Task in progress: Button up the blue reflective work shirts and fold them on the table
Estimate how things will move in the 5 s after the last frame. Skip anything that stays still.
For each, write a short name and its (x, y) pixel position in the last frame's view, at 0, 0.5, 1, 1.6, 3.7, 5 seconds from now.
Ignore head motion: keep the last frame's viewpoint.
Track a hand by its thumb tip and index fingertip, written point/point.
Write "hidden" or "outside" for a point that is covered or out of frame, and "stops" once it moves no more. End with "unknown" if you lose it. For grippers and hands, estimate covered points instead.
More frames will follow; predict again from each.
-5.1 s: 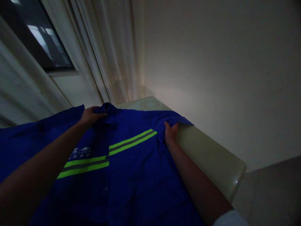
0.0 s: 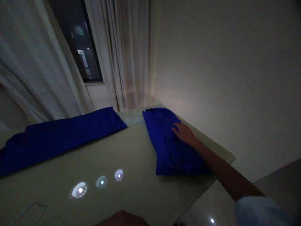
blue reflective work shirt: (172, 144) (173, 133) (174, 121) (167, 110) stops
blue reflective work shirt: (63, 136) (63, 136) (63, 136) (59, 135) (139, 166) (145, 155)
right hand: (173, 130)/(173, 125) (166, 148)/(161, 138) (167, 128)/(162, 122) (157, 131)/(157, 127) (190, 127)/(184, 125) (154, 130)/(153, 124)

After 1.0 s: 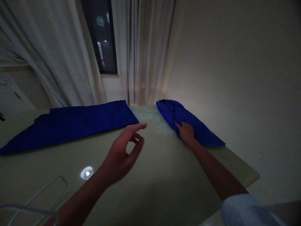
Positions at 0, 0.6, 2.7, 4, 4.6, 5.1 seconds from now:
blue reflective work shirt: (188, 124) (181, 110) stops
blue reflective work shirt: (75, 124) (79, 121) (155, 167) (157, 154) (145, 160) (150, 154)
left hand: (137, 145)/(140, 130) (105, 122)/(106, 119) (112, 173)/(113, 165) (144, 124)/(145, 125) (114, 126)/(112, 120) (118, 136)/(115, 131)
right hand: (181, 129)/(176, 123) (171, 132)/(170, 127) (212, 133)/(204, 130) (167, 130)/(166, 124) (147, 121)/(146, 121) (209, 112)/(208, 110)

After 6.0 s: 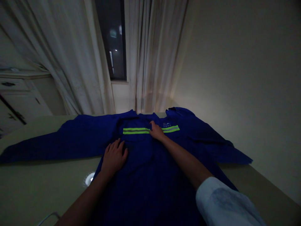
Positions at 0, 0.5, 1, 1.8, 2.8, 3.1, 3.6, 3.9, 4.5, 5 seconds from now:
blue reflective work shirt: (150, 169) (148, 164) (150, 165) (154, 177) (161, 195) (157, 186) (158, 178) (156, 173) (153, 172) (156, 173)
left hand: (126, 148)/(124, 141) (134, 139)/(135, 133) (146, 132)/(143, 126) (145, 135)/(145, 129) outside outside (169, 180)/(173, 172) (160, 155)/(167, 156) (150, 143)/(151, 136) (150, 142)/(151, 136)
right hand: (150, 132)/(150, 125) (147, 125)/(149, 125) (149, 124)/(150, 127) (157, 163)/(152, 154) outside outside (151, 152)/(147, 146) (152, 134)/(154, 132) (152, 133)/(152, 130) (152, 132)/(152, 130)

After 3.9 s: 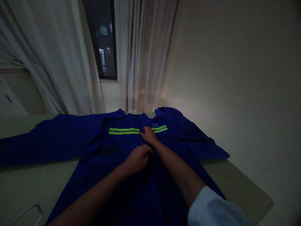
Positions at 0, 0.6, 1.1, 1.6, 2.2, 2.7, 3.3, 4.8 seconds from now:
blue reflective work shirt: (141, 173) (140, 172) (142, 173) (137, 177) stops
left hand: (145, 154)/(153, 154) (137, 142)/(138, 136) stops

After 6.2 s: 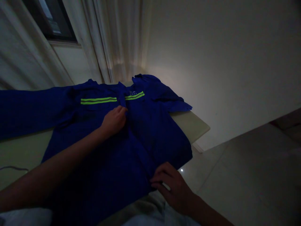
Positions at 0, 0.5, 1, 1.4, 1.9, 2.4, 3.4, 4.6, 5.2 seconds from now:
blue reflective work shirt: (122, 141) (121, 142) (121, 144) (120, 147) (119, 143) (116, 142) stops
left hand: (125, 119)/(128, 116) (141, 172)/(143, 150) (137, 161)/(136, 144) (128, 193)/(141, 183) (136, 199)/(142, 187) (135, 195)/(142, 186) (133, 194)/(140, 186) (134, 202)/(142, 193) (136, 203)/(145, 198)
right hand: (154, 184)/(150, 183) (151, 189)/(150, 192) (154, 194)/(152, 196) (157, 194)/(153, 195) (154, 189)/(150, 190) (153, 188)/(150, 192) (152, 186)/(146, 187) (150, 188)/(145, 190) (148, 196)/(146, 194)

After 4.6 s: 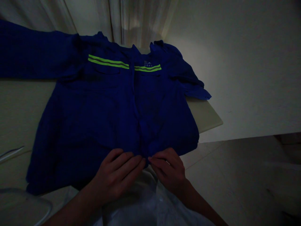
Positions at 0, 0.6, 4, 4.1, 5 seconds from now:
right hand: (152, 160)/(148, 161) (149, 167)/(148, 164) (139, 127)/(149, 123) (146, 158)/(154, 146) (145, 153)/(138, 150)

